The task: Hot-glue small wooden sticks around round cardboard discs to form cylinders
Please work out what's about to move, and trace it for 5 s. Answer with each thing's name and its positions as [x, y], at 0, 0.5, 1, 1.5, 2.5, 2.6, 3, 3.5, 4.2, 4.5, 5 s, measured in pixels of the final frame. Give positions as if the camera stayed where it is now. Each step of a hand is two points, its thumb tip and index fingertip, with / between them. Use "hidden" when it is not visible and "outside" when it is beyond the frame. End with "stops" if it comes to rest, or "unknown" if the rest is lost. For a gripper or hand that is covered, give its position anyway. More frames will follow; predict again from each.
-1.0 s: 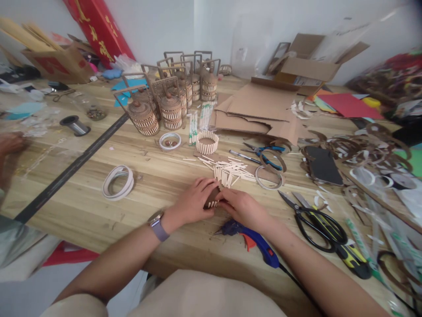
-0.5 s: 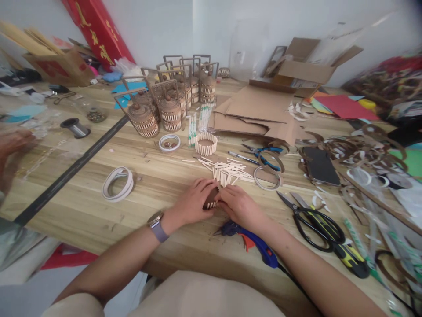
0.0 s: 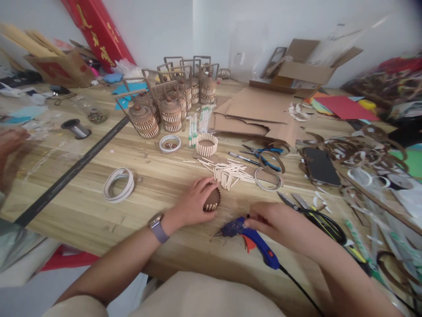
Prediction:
blue hot glue gun: [253, 235] [251, 221] [262, 206] [254, 215] [249, 217] [249, 217] [258, 209] [253, 224] stops
small wooden stick: hidden hidden hidden hidden hidden hidden hidden hidden hidden [231, 185] [220, 203]
right hand: [246, 221]/[259, 230] [260, 240]/[263, 235] [248, 212]/[250, 215] [243, 221]/[247, 223] [240, 220]/[242, 224] [240, 220]/[242, 224] [243, 212]/[243, 212] [245, 228]/[254, 243] [238, 187]/[231, 186] [238, 190]/[232, 189] [224, 205]/[220, 207]

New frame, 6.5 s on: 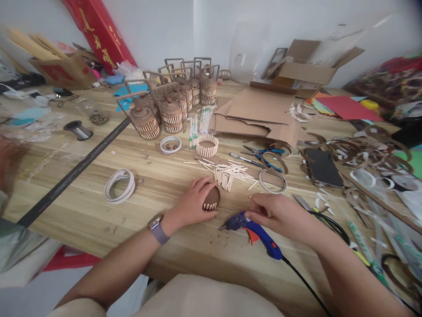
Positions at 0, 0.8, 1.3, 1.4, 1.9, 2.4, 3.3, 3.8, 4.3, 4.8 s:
blue hot glue gun: [253, 226] [252, 210] [258, 208] [254, 212] [250, 215] [249, 216] [257, 210] [255, 219] stops
small wooden stick: hidden hidden hidden hidden hidden hidden hidden hidden [256, 195] [251, 187]
right hand: [247, 212]/[257, 219] [261, 230]/[254, 219] [246, 220]/[248, 221] [245, 222]/[245, 223] [243, 221]/[240, 222] [242, 222]/[238, 221] [245, 215]/[244, 217] [252, 221]/[264, 242] unknown

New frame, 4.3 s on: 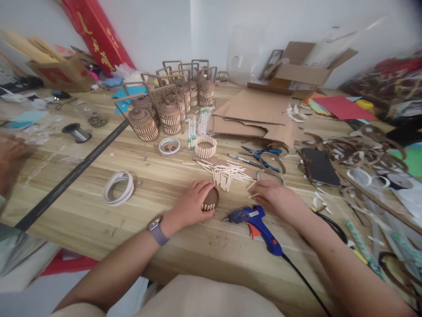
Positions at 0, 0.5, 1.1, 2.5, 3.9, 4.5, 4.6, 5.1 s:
blue hot glue gun: [255, 221] [255, 221] [255, 221] [255, 221] [264, 218] [262, 208] [264, 206] [265, 207]
small wooden stick: [254, 195] [249, 187] [218, 205] hidden hidden hidden hidden hidden
left hand: [210, 209]/[218, 184] [211, 209]/[218, 185] [211, 209]/[217, 185] [214, 213]/[217, 182] [215, 214]/[217, 181] stops

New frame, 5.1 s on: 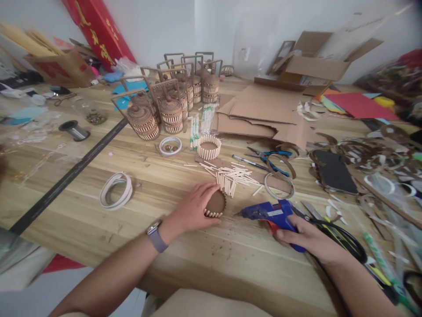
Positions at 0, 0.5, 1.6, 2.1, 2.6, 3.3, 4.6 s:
blue hot glue gun: [274, 216] [271, 223] [258, 225] [258, 225] [258, 226] [274, 216] [272, 247]
right hand: [272, 232]/[268, 233] [264, 233]/[263, 236] [250, 232]/[251, 234] [248, 231]/[252, 234] [248, 231]/[250, 234] [262, 220]/[263, 231] [231, 213]/[227, 214]

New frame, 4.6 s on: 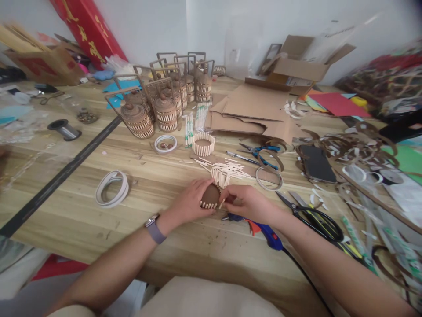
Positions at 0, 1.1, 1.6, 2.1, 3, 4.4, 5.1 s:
blue hot glue gun: [261, 228] [261, 228] [261, 228] [261, 228] [254, 218] [247, 216] [244, 217]
left hand: [214, 210]/[216, 180] [212, 208]/[217, 180] [214, 209]/[217, 180] [213, 212]/[217, 181] [211, 213]/[205, 169] [209, 205]/[210, 172] [209, 205]/[210, 172]
right hand: [226, 205]/[221, 206] [221, 206]/[220, 209] [219, 206]/[219, 209] [219, 206]/[220, 210] [263, 225]/[274, 230] [240, 222]/[240, 222] [238, 221]/[238, 224]

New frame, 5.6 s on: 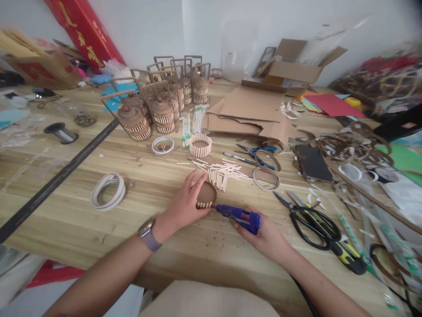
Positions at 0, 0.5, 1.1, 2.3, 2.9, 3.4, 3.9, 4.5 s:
blue hot glue gun: [242, 217] [242, 217] [242, 217] [269, 240] stops
small wooden stick: hidden hidden hidden hidden [225, 185] [215, 204] stops
right hand: [235, 222]/[236, 225] [236, 221]/[237, 225] [235, 222]/[235, 224] [238, 188]/[228, 188] [226, 190]/[222, 190] [216, 206]/[213, 208] stops

